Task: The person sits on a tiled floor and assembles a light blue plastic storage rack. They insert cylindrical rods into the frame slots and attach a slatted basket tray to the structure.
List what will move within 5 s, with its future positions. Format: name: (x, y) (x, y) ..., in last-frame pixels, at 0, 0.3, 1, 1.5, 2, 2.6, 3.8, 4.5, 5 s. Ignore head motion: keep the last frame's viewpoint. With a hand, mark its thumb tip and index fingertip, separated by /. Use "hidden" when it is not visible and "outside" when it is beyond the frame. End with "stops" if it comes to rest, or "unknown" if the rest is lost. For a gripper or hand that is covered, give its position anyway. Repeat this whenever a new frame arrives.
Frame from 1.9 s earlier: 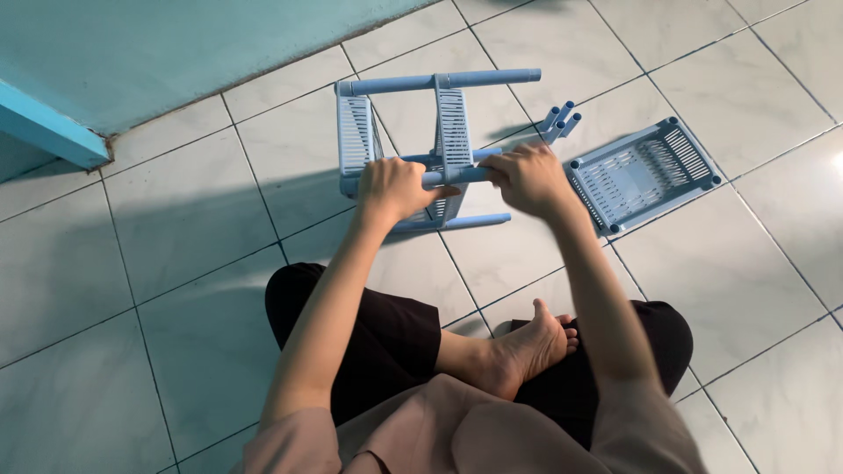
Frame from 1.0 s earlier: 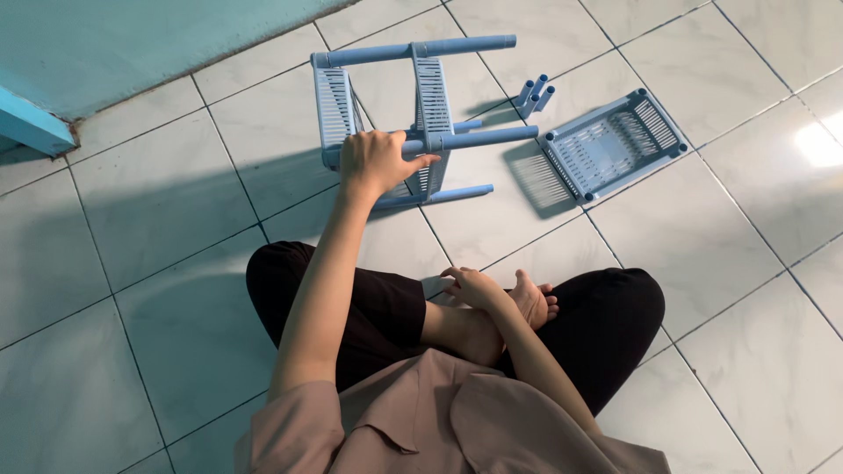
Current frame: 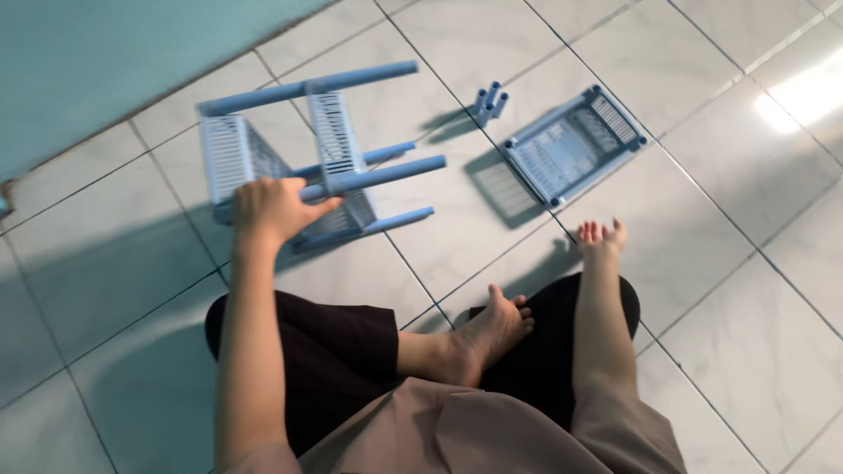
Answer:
light blue slatted basket tray: (574, 146) (574, 146) (578, 147) (586, 143) (587, 164) (558, 172) (475, 196) (491, 197) (526, 233)
left hand: (341, 207)/(299, 207) (328, 204)/(287, 191) (418, 292)/(406, 311) (421, 291)/(409, 308) (418, 295)/(409, 305) (420, 295)/(414, 295) (424, 288)/(420, 289) (430, 272)/(426, 273) (451, 187)/(439, 164)
right hand: (618, 210)/(606, 215) (592, 188)/(588, 190) (569, 190)/(574, 199) (577, 180)/(578, 186) (565, 202)/(573, 210) (531, 243)/(541, 248) (510, 251)/(521, 257) (527, 245)/(536, 248) (518, 242)/(518, 231)

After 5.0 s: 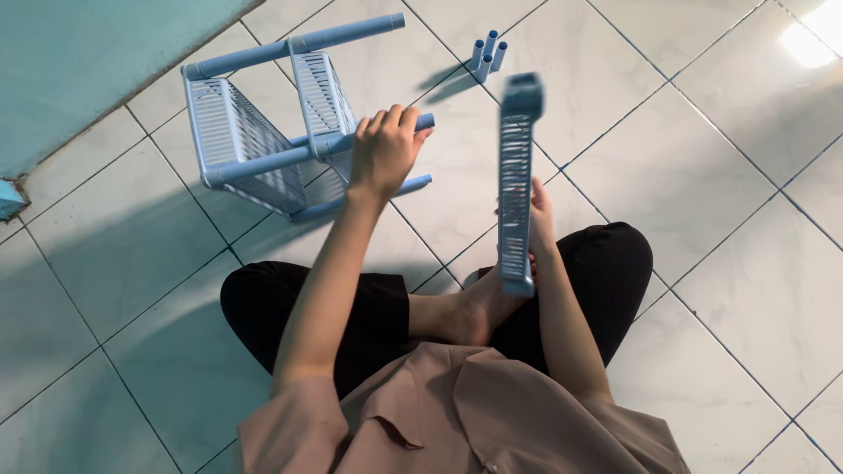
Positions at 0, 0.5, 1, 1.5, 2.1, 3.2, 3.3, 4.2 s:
light blue plastic rack frame with rods: (300, 128) (297, 136) (306, 143) (322, 144) (309, 147) (276, 160) stops
light blue slatted basket tray: (519, 182) (470, 205) (474, 203) (470, 196) (487, 191) (439, 134) (437, 137) (432, 117)
left hand: (433, 135)/(418, 111) (413, 158)/(396, 141) (422, 170)/(403, 149) (427, 180)/(409, 167) (424, 157)/(406, 136) (406, 160)/(387, 149) (406, 165)/(387, 150) (401, 170)/(395, 150)
right hand: (513, 192)/(513, 181) (485, 197)/(481, 179) (484, 197)/(483, 177) (485, 190)/(486, 162) (496, 186)/(493, 168) (480, 190)/(495, 190) (479, 196)/(490, 193) (421, 178)/(457, 134)

